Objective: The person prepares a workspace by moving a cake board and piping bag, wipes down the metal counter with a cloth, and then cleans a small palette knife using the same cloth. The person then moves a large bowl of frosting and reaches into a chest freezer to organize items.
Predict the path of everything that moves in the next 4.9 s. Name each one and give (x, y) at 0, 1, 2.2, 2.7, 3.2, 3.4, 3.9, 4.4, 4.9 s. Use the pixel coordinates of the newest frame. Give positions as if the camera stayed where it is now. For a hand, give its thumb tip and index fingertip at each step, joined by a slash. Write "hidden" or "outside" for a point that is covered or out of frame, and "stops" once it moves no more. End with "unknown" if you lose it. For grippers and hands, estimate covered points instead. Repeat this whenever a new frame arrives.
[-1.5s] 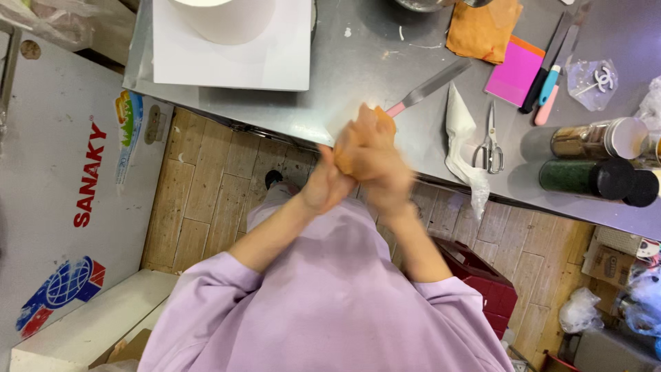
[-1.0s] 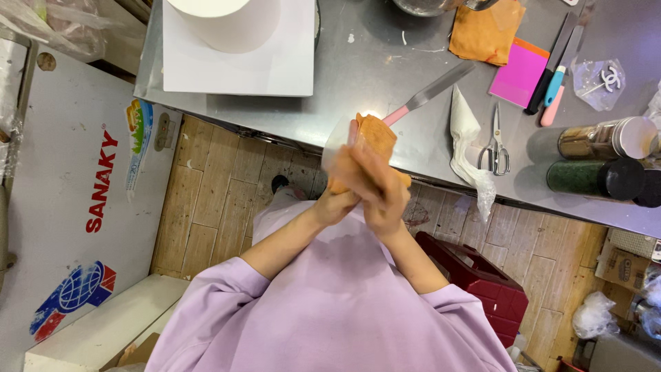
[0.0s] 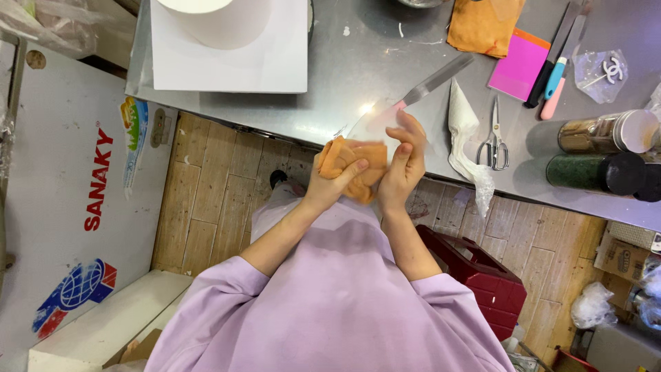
orange wiping cloth: (353, 165) (353, 155) (324, 93) (339, 47) (395, 53) (414, 52) (388, 141) (313, 55) (385, 136)
clear plastic scraper: (374, 124) (395, 124) hidden hidden hidden hidden hidden hidden hidden
pink-handled offset spatula: (421, 90) (421, 90) (416, 101) (425, 122) (441, 118) (453, 122) (456, 122) stops
white piping bag: (464, 139) (464, 139) (464, 139) (464, 139) (469, 130) (483, 129) (491, 122) stops
left hand: (364, 167)/(356, 152) (337, 165)/(350, 116) (346, 99)/(324, 72) (365, 70)/(352, 36) (405, 65)/(408, 36) (425, 64)/(432, 36) (386, 152)/(411, 139) (317, 54)/(306, 27) (383, 140)/(407, 129)
right hand: (406, 144)/(387, 134) (404, 157)/(409, 130) (377, 119)/(392, 114) (397, 138)/(403, 137) (420, 144)/(425, 137) (435, 146)/(438, 138) (439, 147)/(443, 142) (442, 148)/(446, 143) (444, 149)/(448, 143)

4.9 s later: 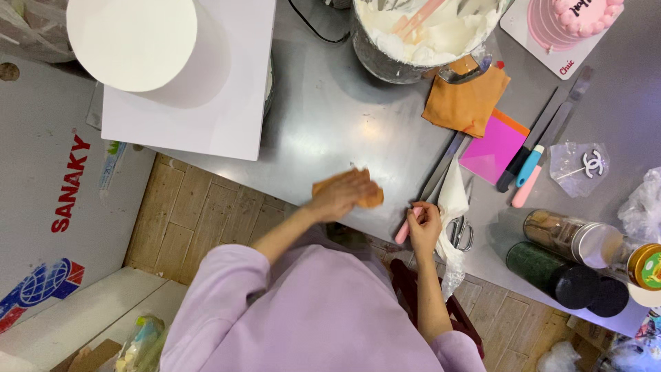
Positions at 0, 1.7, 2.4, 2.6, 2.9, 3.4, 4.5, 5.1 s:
metal mixing bowl of frosting with pink spatula: (421, 26) (308, 177) outside outside (28, 124) (31, 165) outside (22, 159)
left hand: (347, 193)/(373, 187) (83, 325)/(67, 294) outside (47, 269)/(33, 266) outside outside (1, 248)/outside (39, 215)/(42, 211)
right hand: (411, 210)/(415, 204) (395, 231)/(363, 223) outside outside outside/(65, 135) outside/(57, 169) outside (43, 149)/(68, 156)

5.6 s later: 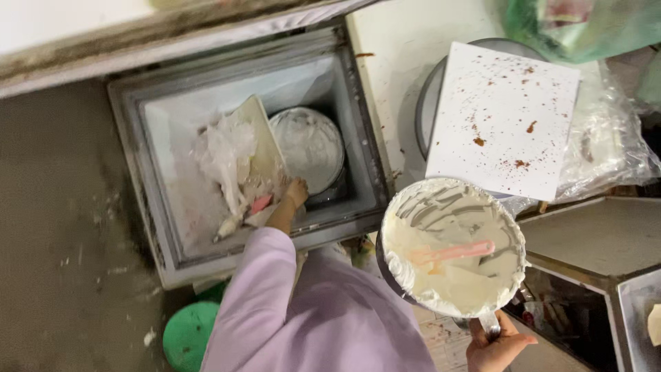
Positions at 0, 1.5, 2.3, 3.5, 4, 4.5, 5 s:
metal mixing bowl of frosting with pink spatula: (451, 249) (547, 278) (413, 257) stops
tray of piping bags: (238, 167) (335, 311) stops
crumb-covered white cake board on turntable: (503, 121) (485, 75) (427, 139) stops
long wooden-handled knife: (558, 228) (558, 228) (558, 228) (567, 309) (569, 342) (608, 327) (548, 289)
clear plastic sheet: (599, 139) (599, 139) (599, 139) (599, 139) (561, 246) (529, 221) (532, 230)
left hand: (302, 196)/(303, 192) (444, 91)/(457, 98) (390, 289)/(395, 284) (446, 272)/(439, 270) (497, 257)/(518, 233) (491, 216)/(494, 224) (498, 243)/(477, 217)
right hand: (538, 337)/(482, 307) outside/(521, 319) (469, 265)/(458, 249) (510, 301)/(512, 292) (531, 333)/(523, 324) (558, 339)/(561, 328) (511, 282)/(509, 273)

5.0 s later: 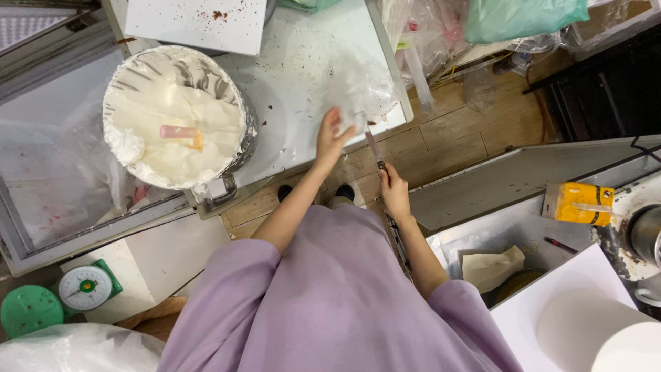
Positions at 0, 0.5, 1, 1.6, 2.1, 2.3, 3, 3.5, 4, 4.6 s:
orange wiping cloth: hidden hidden hidden hidden hidden outside outside outside outside (560, 363)
long wooden-handled knife: (375, 150) (402, 204) (409, 192) (400, 209) (349, 109) (323, 118) (278, 19) stops
clear plastic sheet: (356, 93) (374, 75) (394, 20) outside outside outside hidden hidden hidden hidden
left hand: (356, 129)/(337, 109) (397, 128)/(402, 75) (384, 55)/(399, 35) outside outside (383, 8)/outside (401, 261)/(410, 251) outside outside outside
right hand: (382, 172)/(382, 164) (420, 245)/(408, 240) (419, 240)/(409, 233) (412, 249)/(404, 243) (361, 146)/(365, 134) (333, 139)/(343, 121) outside outside outside (547, 369)/(560, 360)

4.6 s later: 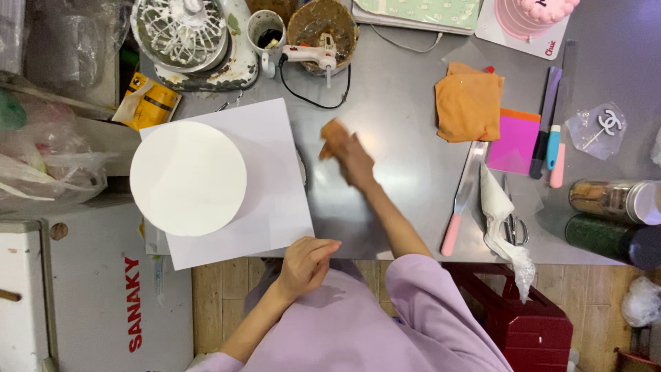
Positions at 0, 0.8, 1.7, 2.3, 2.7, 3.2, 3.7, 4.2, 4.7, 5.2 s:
orange wiping cloth: (335, 142) (305, 242) (351, 248) (293, 222) stops
white round cake on square board: (217, 183) (217, 172) (365, 153) (346, 150) stops
beige paper napkin: (162, 226) (162, 226) (162, 226) (183, 203) (174, 202) (226, 163) (252, 97) (225, 90) (200, 108) (223, 134)
small dark-handled palette knife: (189, 130) (189, 130) (189, 130) (189, 130) (189, 130) (189, 130) (205, 107) (150, 158) (147, 154) (134, 158)
left hand: (329, 251)/(338, 242) (166, 213)/(155, 196) (316, 188)/(299, 165) (183, 206)/(177, 198) (179, 195)/(173, 187) (174, 164)/(171, 159) (203, 130)/(198, 121) (149, 178)/(148, 170) (145, 174)/(143, 166) (135, 178)/(133, 171)
right hand: (345, 154)/(334, 140) (329, 253)/(311, 237) (347, 255)/(349, 240) (223, 200)/(229, 191) (186, 193)/(196, 192) (239, 156)/(239, 154) (259, 110)/(267, 90) (235, 105)/(242, 86) (214, 120)/(213, 108) (241, 142)/(242, 121)

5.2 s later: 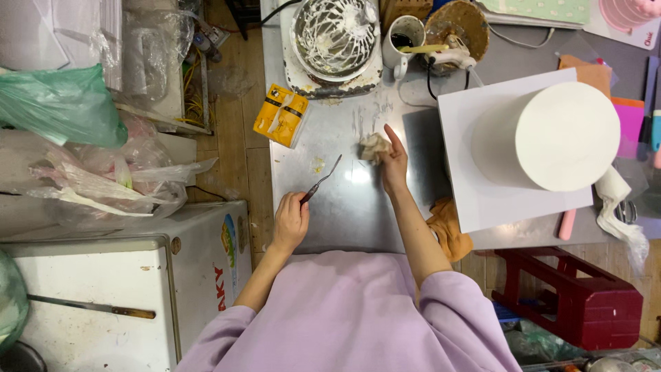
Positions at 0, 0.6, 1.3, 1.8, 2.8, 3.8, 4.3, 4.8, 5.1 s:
beige paper napkin: (373, 147) (403, 124) (366, 138) (316, 164) (337, 159) (294, 256) (6, 315) hidden hidden
small dark-handled palette knife: (318, 183) (315, 193) (312, 199) (290, 225) (295, 255) (237, 318) outside (135, 353) (163, 287)
left hand: (306, 202)/(303, 194) (303, 212)/(301, 205) (304, 217)/(301, 211) (289, 241)/(285, 235) (298, 273)/(292, 267) (239, 340)/(233, 337) outside outside/(143, 370) (171, 320)/(171, 311)
right hand: (378, 152)/(382, 131) (410, 133)/(405, 118) (373, 142)/(365, 136) (323, 169)/(317, 164) (346, 159)/(340, 157) (301, 253)/(294, 253) (22, 296)/(24, 297) (154, 275)/(153, 274) (279, 269)/(276, 263)

